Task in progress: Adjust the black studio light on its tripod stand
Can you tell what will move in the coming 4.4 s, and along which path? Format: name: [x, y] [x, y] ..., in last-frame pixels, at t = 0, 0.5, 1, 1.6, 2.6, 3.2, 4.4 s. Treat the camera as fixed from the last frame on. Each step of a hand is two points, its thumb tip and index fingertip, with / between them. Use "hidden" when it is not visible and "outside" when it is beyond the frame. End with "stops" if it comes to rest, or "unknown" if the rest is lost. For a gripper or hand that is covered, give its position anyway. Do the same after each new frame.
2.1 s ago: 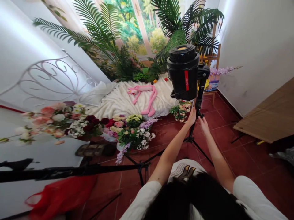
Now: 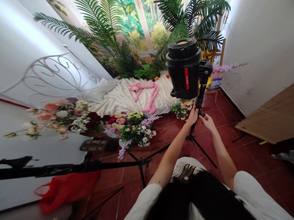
black studio light with red label on tripod stand: [187, 73] [186, 73] [186, 69] [186, 46] [186, 43] [186, 44] [182, 45]
left hand: [198, 107]/[199, 108] [198, 107]/[199, 108] [199, 104]/[199, 104] [201, 95]/[203, 97] [202, 94]/[203, 96] [201, 93]/[203, 95] [195, 110]/[197, 112]
right hand: [199, 116]/[203, 119] [198, 118]/[202, 110] [197, 114]/[199, 109] [196, 114]/[199, 109] [205, 111]/[203, 120] [202, 116]/[206, 119] [202, 112]/[201, 121]

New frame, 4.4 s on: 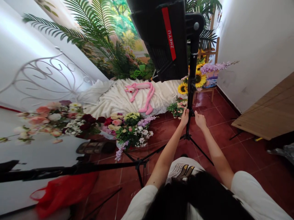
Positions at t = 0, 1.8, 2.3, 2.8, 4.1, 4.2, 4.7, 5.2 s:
black studio light with red label on tripod stand: [169, 44] [176, 126] stops
black studio light with round reflector on tripod stand: [60, 172] [60, 172] [60, 172] outside outside outside outside outside
left hand: [188, 109]/[190, 111] [96, 159]/[100, 159] [28, 182]/[36, 174] unknown
right hand: [194, 111]/[194, 120] [134, 137]/[137, 135] [102, 154]/[103, 145] [80, 162]/[79, 159] [78, 158]/[86, 156] [77, 158]/[85, 157] [78, 157]/[82, 160] [80, 156]/[79, 160]

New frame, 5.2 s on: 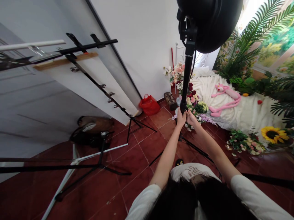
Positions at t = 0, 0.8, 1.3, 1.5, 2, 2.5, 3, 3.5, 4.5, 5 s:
black studio light with round reflector on tripod stand: [188, 70] [188, 70] [188, 70] [187, 68] [187, 62] [187, 57] [187, 57] [187, 56] [189, 56] [188, 59]
left hand: [186, 110]/[184, 108] [186, 110]/[183, 106] [183, 111]/[183, 109] [183, 110]/[183, 109] [183, 106]/[183, 106] [183, 101]/[184, 102] [183, 102]/[184, 102] [184, 101]/[184, 101] [184, 100]/[185, 100] [184, 105]/[185, 103]

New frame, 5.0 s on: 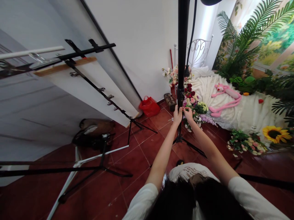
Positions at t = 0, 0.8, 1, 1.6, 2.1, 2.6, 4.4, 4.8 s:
black studio light with red label on tripod stand: [273, 183] [273, 183] [273, 183] [273, 183] [273, 183] [273, 183] outside outside
black studio light with round reflector on tripod stand: [182, 61] [182, 61] [182, 61] [182, 62] [182, 62] [182, 66] [222, 128] [222, 128]
left hand: [181, 107]/[182, 105] [181, 107]/[182, 109] [181, 107]/[183, 109] [181, 108]/[182, 110] [181, 107]/[183, 109] [184, 111]/[181, 109] outside outside
right hand: [182, 108]/[185, 109] [185, 109]/[182, 112] [186, 109]/[182, 111] [183, 107]/[182, 111] [184, 111]/[185, 113] [215, 133]/[214, 131] outside/[293, 195] outside

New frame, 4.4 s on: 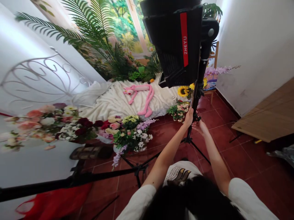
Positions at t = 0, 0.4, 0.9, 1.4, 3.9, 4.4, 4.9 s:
black studio light with red label on tripod stand: [181, 49] [182, 48] [180, 48] [179, 49] [180, 77] [182, 82] [180, 79]
left hand: [192, 108]/[197, 109] [194, 109]/[196, 110] [194, 110]/[196, 111] [194, 110]/[195, 112] [196, 112]/[194, 108] stops

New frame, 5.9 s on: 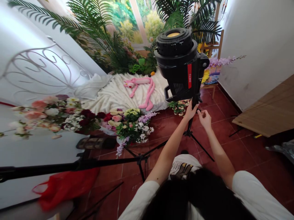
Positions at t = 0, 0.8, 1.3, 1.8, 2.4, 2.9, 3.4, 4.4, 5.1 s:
black studio light with red label on tripod stand: [181, 67] [181, 68] [180, 67] [180, 66] [179, 67] [182, 124] stops
black studio light with round reflector on tripod stand: [60, 167] [60, 167] [60, 167] [60, 167] [60, 167] [60, 167] [60, 167] hidden outside
left hand: [198, 104]/[197, 100] [198, 104]/[197, 101] [198, 104]/[197, 101] [198, 104]/[197, 101] [196, 106]/[195, 102] [181, 116]/[183, 117] [95, 151]/[100, 151] unknown
right hand: [198, 111]/[201, 114] [200, 108]/[203, 115] [196, 112]/[202, 115] [195, 110]/[202, 116] [197, 108]/[199, 116] [184, 113]/[186, 119] [136, 133]/[146, 136] [74, 160]/[72, 149] [75, 155]/[88, 154]

